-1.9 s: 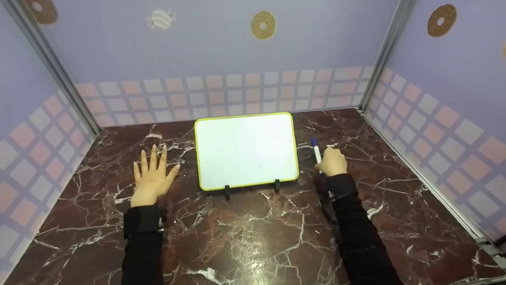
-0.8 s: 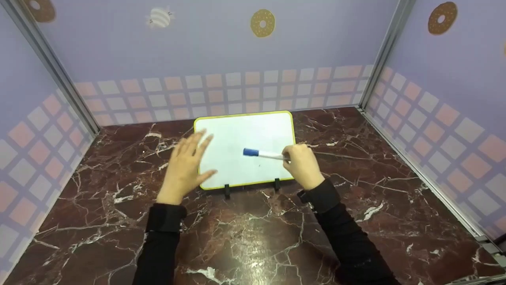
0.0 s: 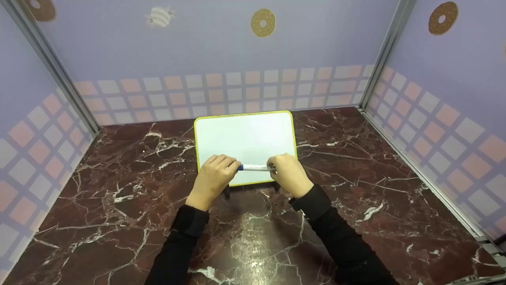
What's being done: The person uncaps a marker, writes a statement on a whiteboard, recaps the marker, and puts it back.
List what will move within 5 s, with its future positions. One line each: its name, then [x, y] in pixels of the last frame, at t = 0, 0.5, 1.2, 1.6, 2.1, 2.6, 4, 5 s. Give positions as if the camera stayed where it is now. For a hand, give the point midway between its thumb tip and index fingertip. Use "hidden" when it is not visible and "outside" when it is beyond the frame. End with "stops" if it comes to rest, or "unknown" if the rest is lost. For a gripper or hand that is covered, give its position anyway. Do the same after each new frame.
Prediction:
white whiteboard marker: [255, 167] [255, 166] [266, 155] [268, 154] [268, 155] [267, 155] [261, 162] [257, 171]
blue marker cap: [238, 167] [237, 166] [216, 154] [180, 151] [172, 169] [173, 177] hidden [178, 187]
left hand: [236, 162] [235, 164] [214, 151] [180, 146] [168, 170] [168, 176] [218, 148] [249, 173]
right hand: [268, 167] [265, 164] [278, 154] [279, 153] [279, 153] [278, 154] [273, 157] [258, 160]

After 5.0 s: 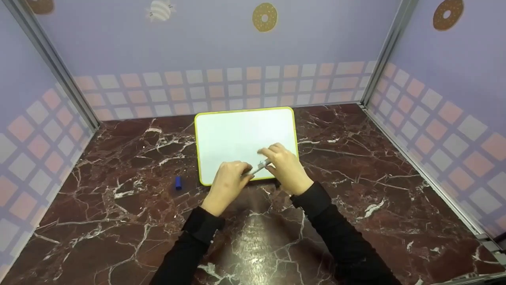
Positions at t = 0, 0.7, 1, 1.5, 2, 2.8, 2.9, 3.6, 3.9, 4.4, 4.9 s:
white whiteboard marker: [258, 168] [260, 155] [261, 157] [266, 156] [243, 146] [230, 139] [230, 140] [233, 145] [232, 146] [234, 144] [234, 141]
left hand: [250, 170] [251, 159] [253, 160] [217, 139] [193, 145] [196, 152] stops
right hand: [259, 157] [260, 145] [255, 152] [265, 146] [229, 139] [219, 136] [218, 136] [221, 141] [220, 141] [223, 139] [222, 137]

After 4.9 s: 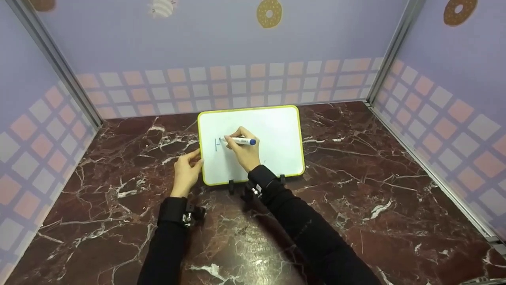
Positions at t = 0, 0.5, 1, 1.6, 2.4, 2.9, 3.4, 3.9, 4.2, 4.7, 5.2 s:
white whiteboard marker: [238, 140] [240, 147] [243, 146] [246, 147] [247, 140] [252, 144] [251, 139] [256, 145] [258, 143] [259, 146] [267, 141]
right hand: [226, 136] [229, 143] [232, 140] [234, 143] [235, 136] [240, 139] [240, 134] [245, 141] [247, 139] [249, 141] [258, 136]

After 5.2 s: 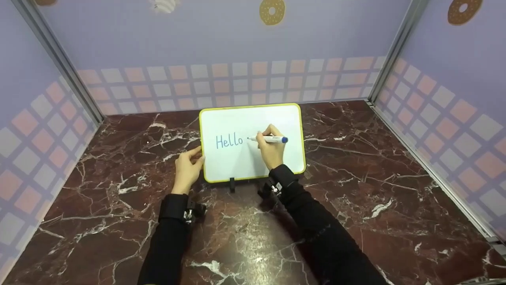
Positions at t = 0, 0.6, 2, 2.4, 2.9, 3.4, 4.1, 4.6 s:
white whiteboard marker: [268, 139] [271, 138] [279, 137] [281, 139] [285, 137] [285, 137] [288, 136] [290, 133]
right hand: [259, 134] [261, 134] [272, 131] [275, 134] [277, 132] [277, 131] [281, 130] [281, 127]

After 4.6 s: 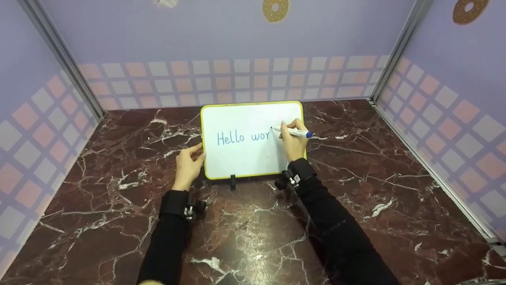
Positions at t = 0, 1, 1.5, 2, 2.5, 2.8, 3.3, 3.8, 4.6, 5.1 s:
white whiteboard marker: [292, 131] [301, 134] [299, 135] [300, 130] [302, 134] [306, 132] [306, 132] [308, 134] [316, 133] [346, 136]
left hand: [202, 145] [201, 145] [201, 145] [202, 145] [202, 145] [201, 145] [201, 145] [201, 145] [201, 145] [180, 152]
right hand: [282, 125] [292, 129] [291, 131] [290, 123] [294, 130] [297, 125] [298, 126] [301, 129] [307, 127] [336, 127]

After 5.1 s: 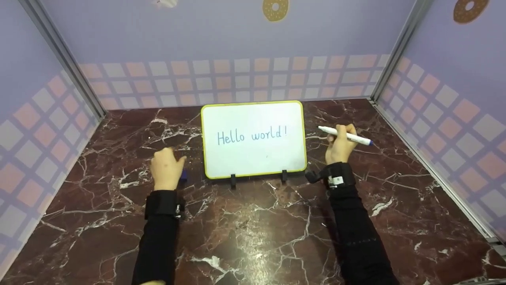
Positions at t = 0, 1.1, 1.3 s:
white whiteboard marker: [346, 135] [360, 136] [354, 133]
blue marker cap: [183, 176] [185, 169] [185, 153]
left hand: [180, 151] [181, 168] [184, 153]
right hand: [336, 127] [351, 127] [343, 124]

